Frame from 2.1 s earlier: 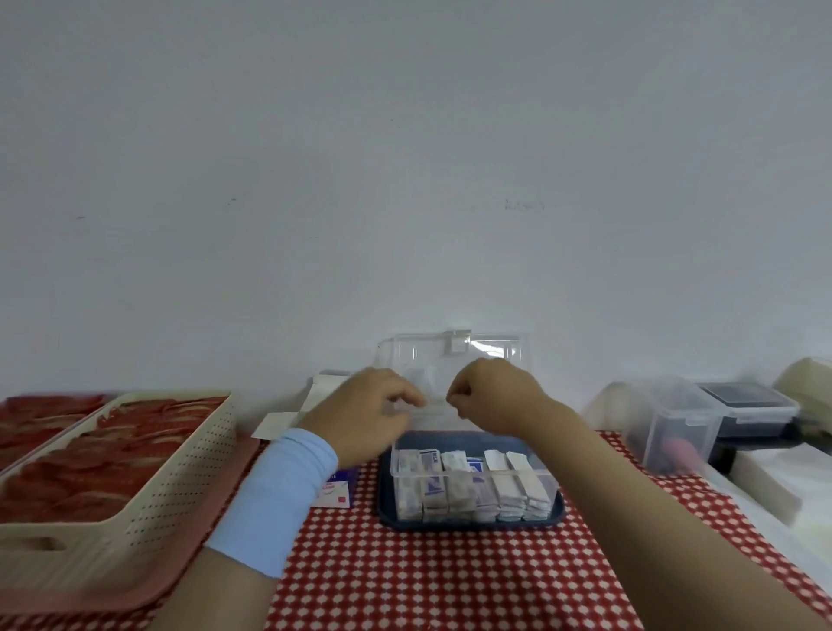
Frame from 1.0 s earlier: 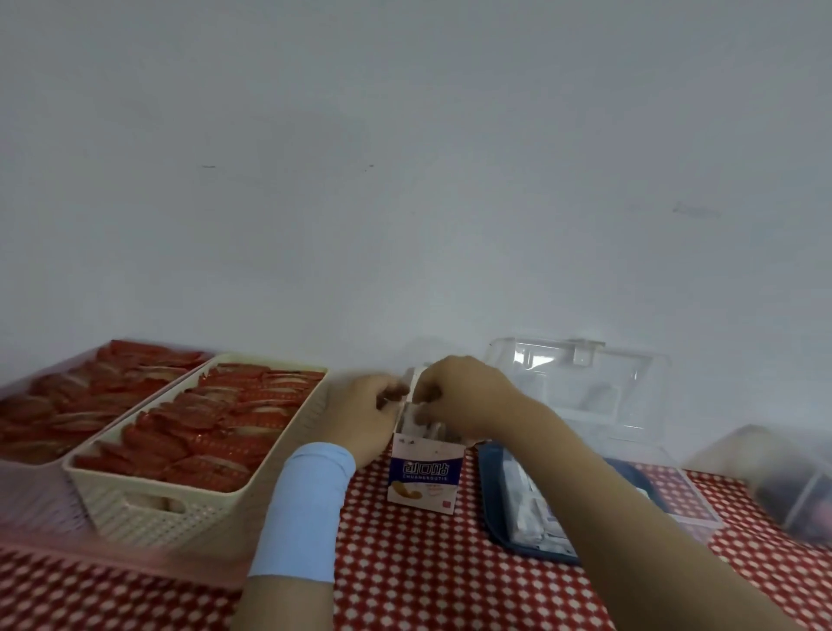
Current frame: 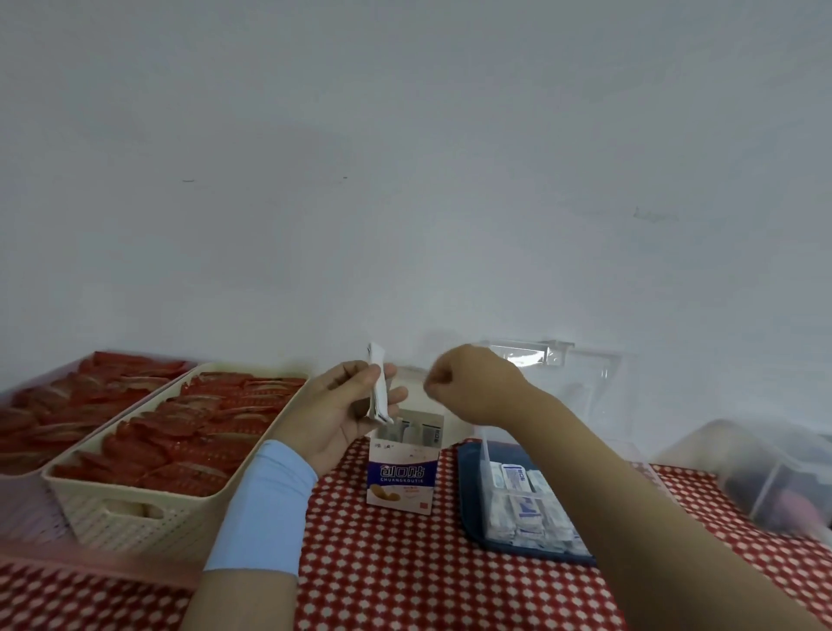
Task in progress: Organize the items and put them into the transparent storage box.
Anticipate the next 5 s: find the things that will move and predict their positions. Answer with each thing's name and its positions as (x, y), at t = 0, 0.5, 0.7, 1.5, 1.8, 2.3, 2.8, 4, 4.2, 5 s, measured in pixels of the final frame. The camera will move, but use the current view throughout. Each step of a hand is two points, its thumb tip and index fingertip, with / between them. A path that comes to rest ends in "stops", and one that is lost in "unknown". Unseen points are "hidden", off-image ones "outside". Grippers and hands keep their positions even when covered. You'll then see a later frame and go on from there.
stack of white wrapped bandages: (378, 384) (370, 393) (364, 390) (479, 421) (516, 436) (534, 438) (560, 459) (575, 496) (570, 502) (583, 512)
left hand: (379, 371)/(387, 373) (380, 377)/(376, 389) (374, 376)/(368, 386) (474, 400)/(491, 404) (523, 417)/(528, 421) (534, 420)/(554, 429) (572, 440)/(586, 445) (573, 527)/(536, 531) (572, 521)/(545, 518) (579, 512)/(587, 494)
right hand: (428, 382)/(423, 385) (417, 416)/(414, 418) (409, 422)/(411, 417) (495, 391)/(491, 391) (525, 419)/(544, 374) (528, 496)/(549, 461) (573, 426)/(568, 431) (573, 464)/(574, 470) (564, 470)/(565, 470) (580, 467)/(565, 472)

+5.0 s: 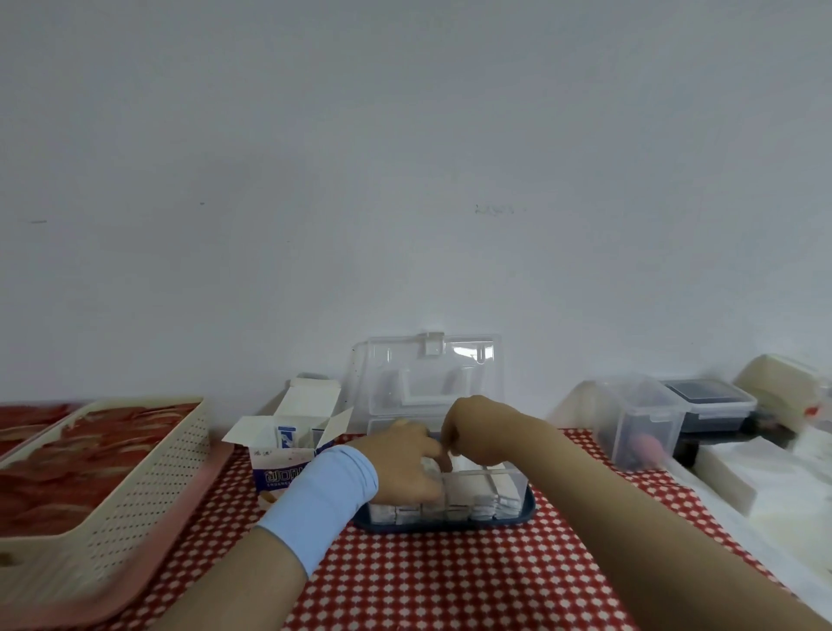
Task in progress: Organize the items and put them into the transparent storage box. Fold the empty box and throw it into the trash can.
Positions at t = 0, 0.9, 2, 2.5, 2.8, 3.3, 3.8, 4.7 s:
blue and white cardboard bandage box: (286, 459) (259, 484) (320, 598) (382, 585) (323, 571) (201, 548) (211, 524) (208, 553)
bunch of blue and white wrapped bandages: (289, 437) (289, 437) hidden (399, 556) (393, 594) stops
left hand: (440, 483)/(455, 466) (287, 459)/(274, 418) (331, 522)/(373, 474) (346, 486)/(422, 427) (324, 498)/(354, 424) (236, 550)/(225, 485) (222, 525)/(230, 473) (216, 495)/(226, 442)
right hand: (455, 443)/(445, 450) (299, 478)/(313, 467) (366, 590)/(333, 586) (423, 506)/(413, 458) (401, 520)/(366, 432) (306, 499)/(301, 440) (304, 437)/(312, 443) (309, 456)/(281, 434)

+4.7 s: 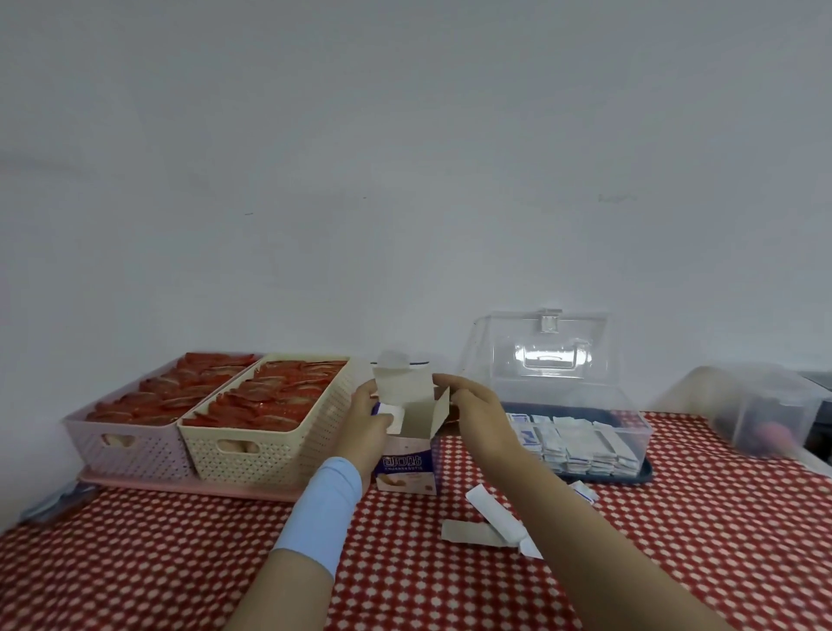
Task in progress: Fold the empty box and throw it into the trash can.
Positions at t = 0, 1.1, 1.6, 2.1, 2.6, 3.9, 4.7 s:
blue and white cardboard bandage box: (408, 445) (405, 445) (414, 446) (411, 448) (410, 451) (409, 452) (418, 428)
left hand: (385, 421)/(388, 383) (390, 392)/(381, 383) (396, 417)/(397, 403) (392, 422)/(397, 401) (392, 428)/(394, 414) (414, 438)/(399, 430) (424, 411)/(414, 395)
right hand: (458, 397)/(433, 379) (416, 397)/(417, 390) (432, 410)/(445, 371) (441, 415)/(424, 395) (428, 425)/(417, 400) (407, 459)/(409, 457) (431, 420)/(416, 403)

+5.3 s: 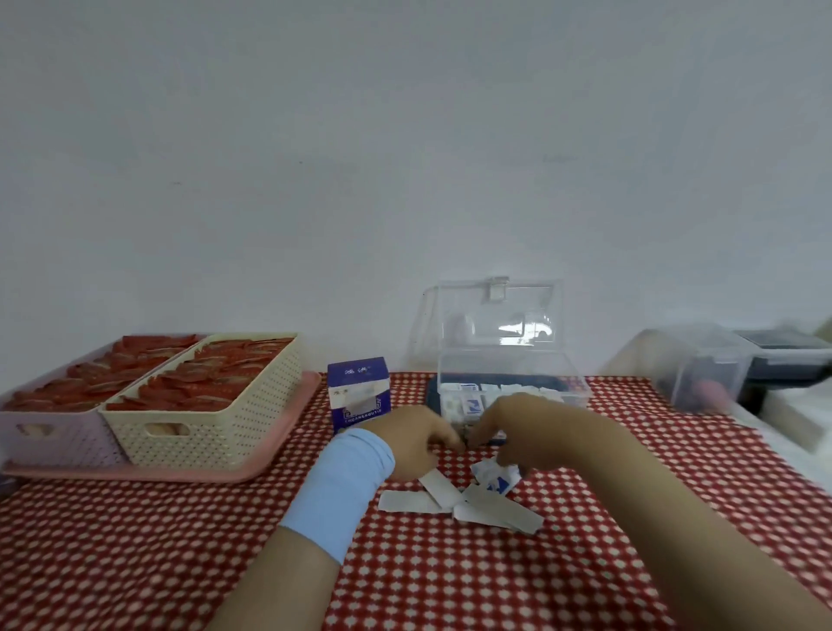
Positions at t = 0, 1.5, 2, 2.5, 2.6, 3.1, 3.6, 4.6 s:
bunch of blue and white wrapped bandages: (468, 500) (430, 451) (460, 387) (479, 358) (487, 348) (499, 329) (483, 323) (503, 355)
left hand: (432, 451)/(467, 445) (417, 441)/(419, 448) (450, 378)/(455, 376) (472, 351)/(470, 352) (485, 334)/(480, 336) (498, 319)/(491, 323) (486, 309)/(490, 315) (506, 335)/(524, 340)
right hand: (501, 458)/(465, 443) (477, 448)/(464, 439) (464, 373)/(455, 355) (484, 343)/(464, 339) (490, 331)/(472, 336) (500, 323)/(482, 330) (495, 363)/(504, 331) (513, 331)/(499, 307)

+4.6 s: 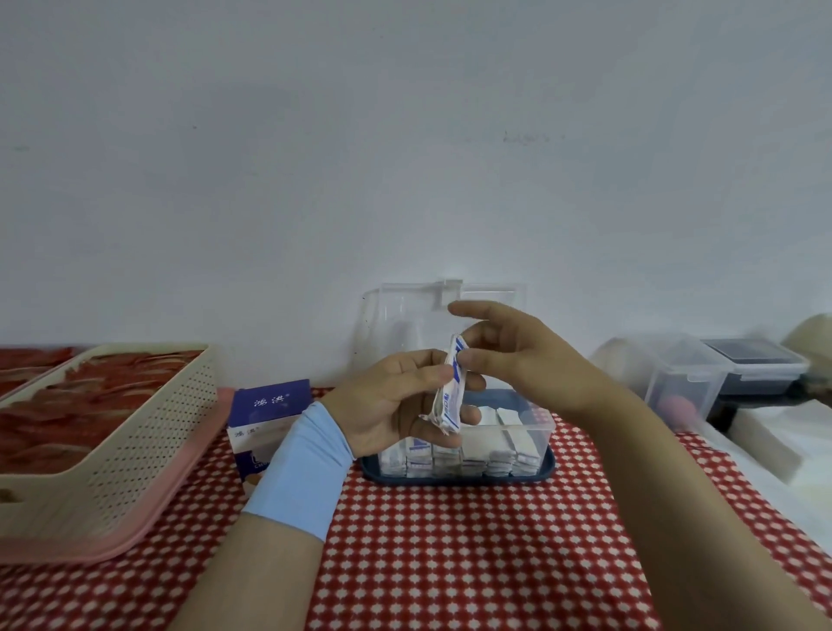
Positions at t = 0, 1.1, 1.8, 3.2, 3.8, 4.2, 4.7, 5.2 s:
blue and white cardboard bandage box: (268, 429) (268, 429) (268, 429) (268, 429) (268, 429) (268, 429) (268, 429) (253, 452)
bunch of blue and white wrapped bandages: (450, 385) (496, 413) (490, 411) (496, 432) (496, 432) hidden hidden hidden
transparent storage box with hinged lid: (458, 390) (458, 390) (458, 390) (457, 390) (454, 414) (450, 415) (469, 412) (469, 412)
left hand: (452, 366)/(475, 368) (481, 407)/(475, 432) (501, 438)/(479, 456) (403, 335)/(387, 300) (414, 422)/(424, 375) (425, 420)/(424, 386) (306, 353)/(312, 325) (255, 422)/(252, 398)
right hand: (462, 357)/(447, 324) (488, 391)/(486, 391) (487, 408)/(489, 399) (542, 337)/(540, 310) (504, 426)/(482, 367) (450, 428)/(447, 380) (357, 377)/(350, 361) (273, 407)/(284, 407)

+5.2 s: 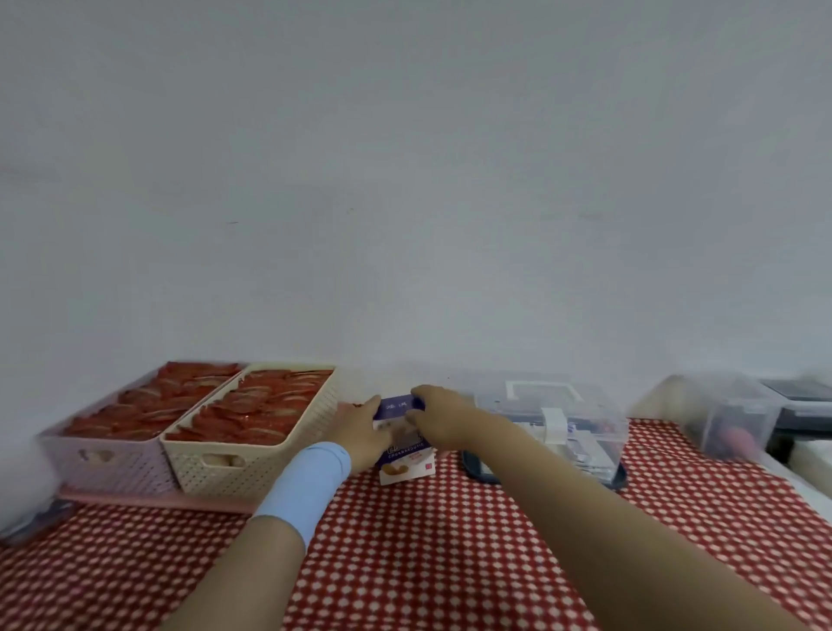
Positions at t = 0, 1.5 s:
blue and white cardboard bandage box: (404, 440) outside
left hand: (397, 421)/(386, 405) outside

